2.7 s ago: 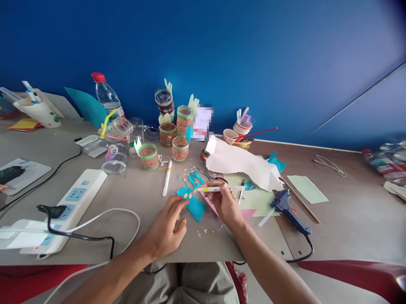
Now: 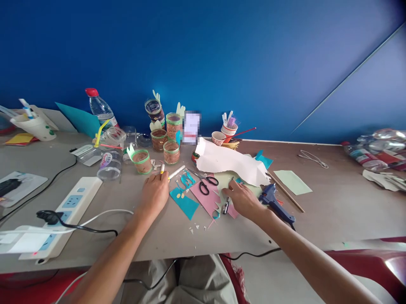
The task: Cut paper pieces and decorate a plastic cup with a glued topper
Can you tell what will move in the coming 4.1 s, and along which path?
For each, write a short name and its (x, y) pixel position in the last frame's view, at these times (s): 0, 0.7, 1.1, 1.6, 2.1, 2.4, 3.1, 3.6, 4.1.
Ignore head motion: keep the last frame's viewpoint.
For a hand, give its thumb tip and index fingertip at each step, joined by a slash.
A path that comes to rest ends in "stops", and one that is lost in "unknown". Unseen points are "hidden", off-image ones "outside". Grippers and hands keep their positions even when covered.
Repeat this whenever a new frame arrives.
white marker with yellow band: (174, 174) (179, 181) stops
black pen: (226, 204) (231, 177) (209, 190) stops
left hand: (166, 180)/(168, 173) (187, 223)/(190, 210) (190, 229)/(189, 211) (192, 229)/(190, 210) (197, 225)/(193, 206) stops
right hand: (238, 195)/(226, 195) (224, 177)/(225, 177) (200, 187)/(194, 190) (196, 190)/(193, 188) (198, 185)/(193, 188) (199, 187)/(196, 191) stops

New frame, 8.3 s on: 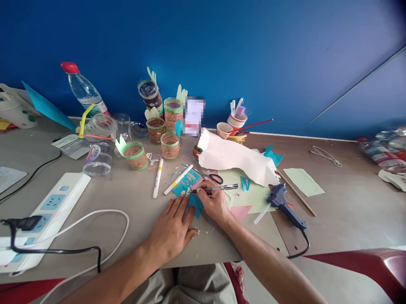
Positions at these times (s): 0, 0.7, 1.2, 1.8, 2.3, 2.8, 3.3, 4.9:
black pen: (215, 188) (214, 188) (214, 188) (227, 189) (215, 202) (211, 225) stops
left hand: (197, 228)/(193, 208) (197, 229)/(193, 207) (197, 228)/(194, 208) (195, 227)/(194, 207) (192, 223)/(195, 211) (174, 194)/(178, 186) (165, 173)/(169, 174) (137, 168)/(125, 163)
right hand: (200, 188)/(196, 192) (200, 188)/(196, 192) (199, 188)/(195, 192) (208, 180)/(202, 176) (206, 192)/(198, 179) (205, 194)/(195, 189) (196, 190)/(192, 190) (188, 194)/(189, 193)

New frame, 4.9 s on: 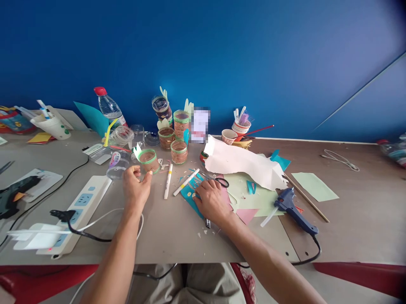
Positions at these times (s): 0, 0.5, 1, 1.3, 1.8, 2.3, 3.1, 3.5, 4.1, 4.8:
twine-wrapped plastic cup with green rims and paper topper: (148, 161) (156, 156) (167, 149) (176, 144) (166, 152) (157, 150) (158, 151) (160, 152) stops
right hand: (195, 196)/(197, 195) (200, 188)/(199, 187) (215, 177)/(211, 178) (225, 174)/(222, 174) (228, 170)/(224, 170) (245, 181)/(239, 181) (212, 185)/(204, 186) (193, 175)/(187, 176) (194, 175)/(190, 176) (252, 197)/(248, 188)

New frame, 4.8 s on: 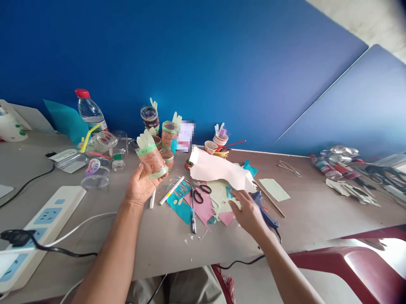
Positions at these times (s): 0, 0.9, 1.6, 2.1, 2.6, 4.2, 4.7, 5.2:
twine-wrapped plastic cup with green rims and paper topper: (152, 160) (158, 161) (162, 165) (168, 166) (168, 165) hidden (169, 165) (163, 163)
blue hot glue gun: (260, 205) (307, 203) (205, 175) (202, 183) (197, 184) (196, 182) (202, 179) (200, 177)
left hand: (144, 161)/(157, 157) (150, 162)/(163, 157) (155, 164)/(167, 159) (165, 169)/(170, 163) (167, 170)/(169, 162) unknown
right hand: (232, 200)/(228, 193) (294, 213)/(291, 201) (194, 186)/(192, 182) (191, 194)/(191, 191) (188, 193)/(188, 193) (187, 190)/(195, 197) (192, 188)/(188, 186) (195, 190)/(192, 181)

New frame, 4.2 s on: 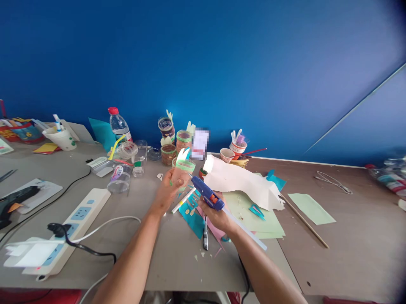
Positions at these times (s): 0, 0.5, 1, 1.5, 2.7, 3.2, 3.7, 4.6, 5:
twine-wrapped plastic cup with green rims and paper topper: hidden (181, 174) (176, 171) (170, 169) (174, 171) (174, 171) (175, 172) stops
blue hot glue gun: (207, 193) (213, 191) (211, 189) (217, 199) (219, 207) (220, 207) (217, 201) (210, 189) (205, 193)
right hand: (198, 201)/(207, 209) (203, 200)/(199, 197) (206, 202)/(203, 192) (229, 211)/(219, 198) (233, 220)/(221, 206) (231, 219)/(221, 208) unknown

